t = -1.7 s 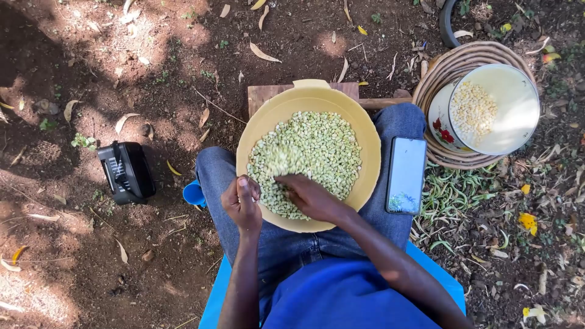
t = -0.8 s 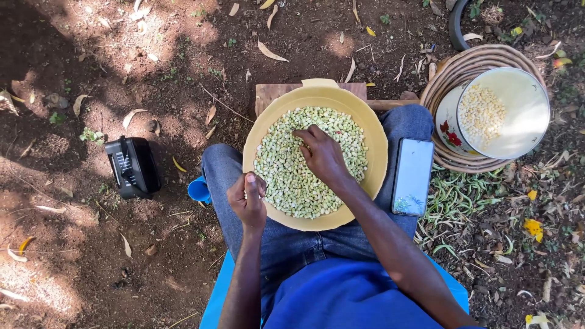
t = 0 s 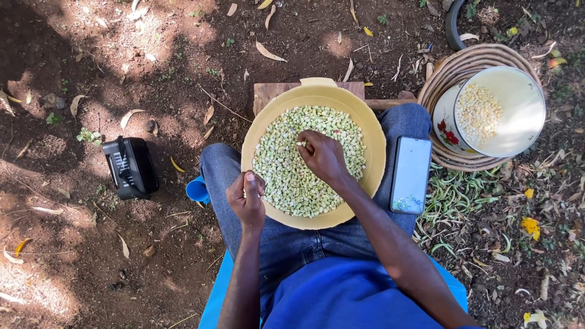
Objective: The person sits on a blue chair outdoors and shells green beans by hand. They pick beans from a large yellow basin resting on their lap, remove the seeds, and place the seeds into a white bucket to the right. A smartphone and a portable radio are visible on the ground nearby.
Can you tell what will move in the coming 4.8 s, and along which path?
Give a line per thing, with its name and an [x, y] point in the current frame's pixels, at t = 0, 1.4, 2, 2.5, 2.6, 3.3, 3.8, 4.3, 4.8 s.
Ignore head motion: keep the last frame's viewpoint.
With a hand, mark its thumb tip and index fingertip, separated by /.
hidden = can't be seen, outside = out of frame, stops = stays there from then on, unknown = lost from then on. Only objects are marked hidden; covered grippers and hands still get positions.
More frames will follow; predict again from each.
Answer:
handful of pale beans: [259, 190] [274, 191] stops
left hand: [247, 174]/[262, 193] [262, 164]/[270, 188] [254, 167]/[264, 188] stops
right hand: [300, 144]/[300, 140] [299, 165]/[294, 151] [305, 156]/[302, 154] [296, 162]/[295, 159] [294, 164]/[296, 158] [289, 172]/[287, 160] [289, 170]/[288, 167] [293, 163]/[290, 149] [290, 159]/[289, 154]

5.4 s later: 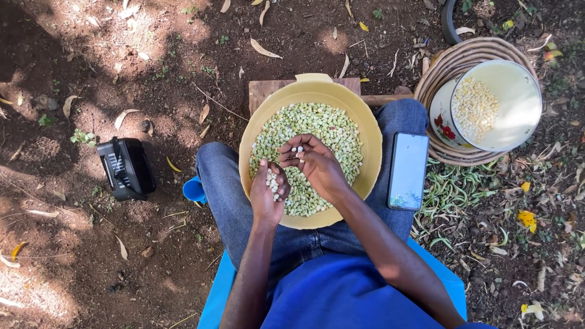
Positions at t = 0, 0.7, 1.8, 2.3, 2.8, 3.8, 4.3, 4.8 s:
right hand: [299, 154]/[293, 142] [278, 177]/[269, 172] [297, 196]/[290, 184] [298, 211]/[288, 199] [317, 157]/[311, 139] [302, 173]/[296, 157] [295, 167]/[291, 162] [299, 155]/[293, 155]

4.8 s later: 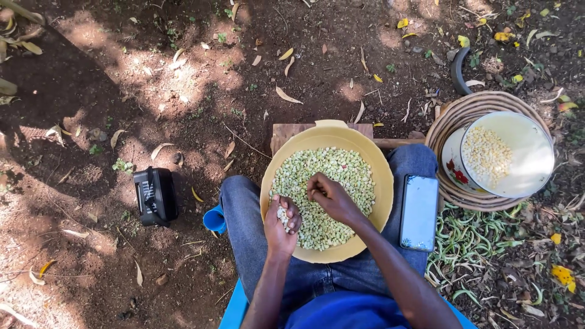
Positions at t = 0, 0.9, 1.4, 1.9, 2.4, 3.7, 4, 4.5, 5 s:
right hand: [314, 191]/[309, 190] [302, 194]/[299, 190] [299, 199]/[300, 195] [297, 199]/[302, 197] [301, 200]/[304, 199] [313, 183]/[308, 180] [306, 191]/[304, 189] [308, 183]/[306, 178] [318, 185]/[317, 179]

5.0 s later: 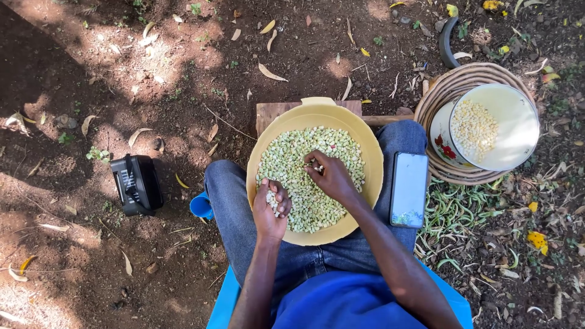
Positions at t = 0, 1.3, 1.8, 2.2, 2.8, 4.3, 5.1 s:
handful of pale beans: [272, 201] [272, 202] [273, 202] [273, 202] [290, 203] [274, 214] [274, 213]
left hand: [265, 181]/[274, 190] [264, 181]/[273, 191] [265, 181]/[274, 190] [265, 181]/[274, 191] [287, 181]/[297, 190] [261, 184]/[270, 205] [260, 185]/[269, 205]
right hand: [306, 167]/[305, 161] [324, 158]/[317, 157] [311, 169]/[306, 164] [310, 173]/[310, 172] [317, 165]/[307, 170] [330, 228]/[315, 220] [316, 168]/[314, 144]

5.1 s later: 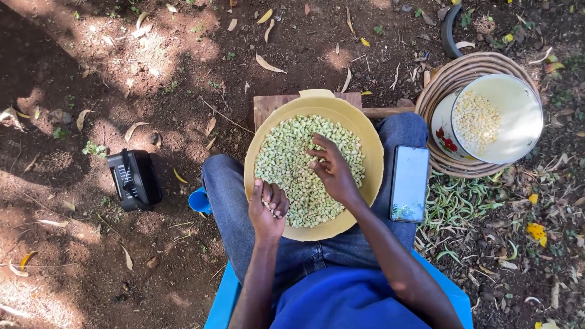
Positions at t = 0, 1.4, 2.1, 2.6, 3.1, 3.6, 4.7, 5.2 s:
right hand: [314, 162]/[313, 138] [302, 142]/[295, 137] [302, 149]/[303, 144] [310, 138]/[313, 142] [294, 155]/[295, 148] [296, 160]/[297, 154] [298, 167]/[298, 163] [313, 149]/[306, 154]

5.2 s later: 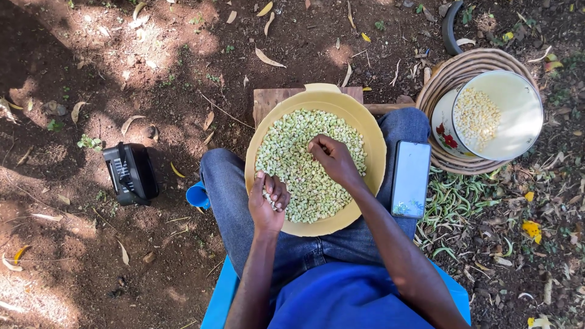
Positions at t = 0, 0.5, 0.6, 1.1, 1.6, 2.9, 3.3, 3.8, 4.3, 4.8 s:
right hand: [315, 143]/[308, 149] [294, 170]/[296, 166] [294, 164]/[295, 164] [296, 167]/[292, 165] [292, 179]/[292, 172] [299, 170]/[298, 164] [297, 171]/[297, 165] [315, 159]/[311, 152] [305, 170]/[302, 165] [304, 165]/[301, 162]

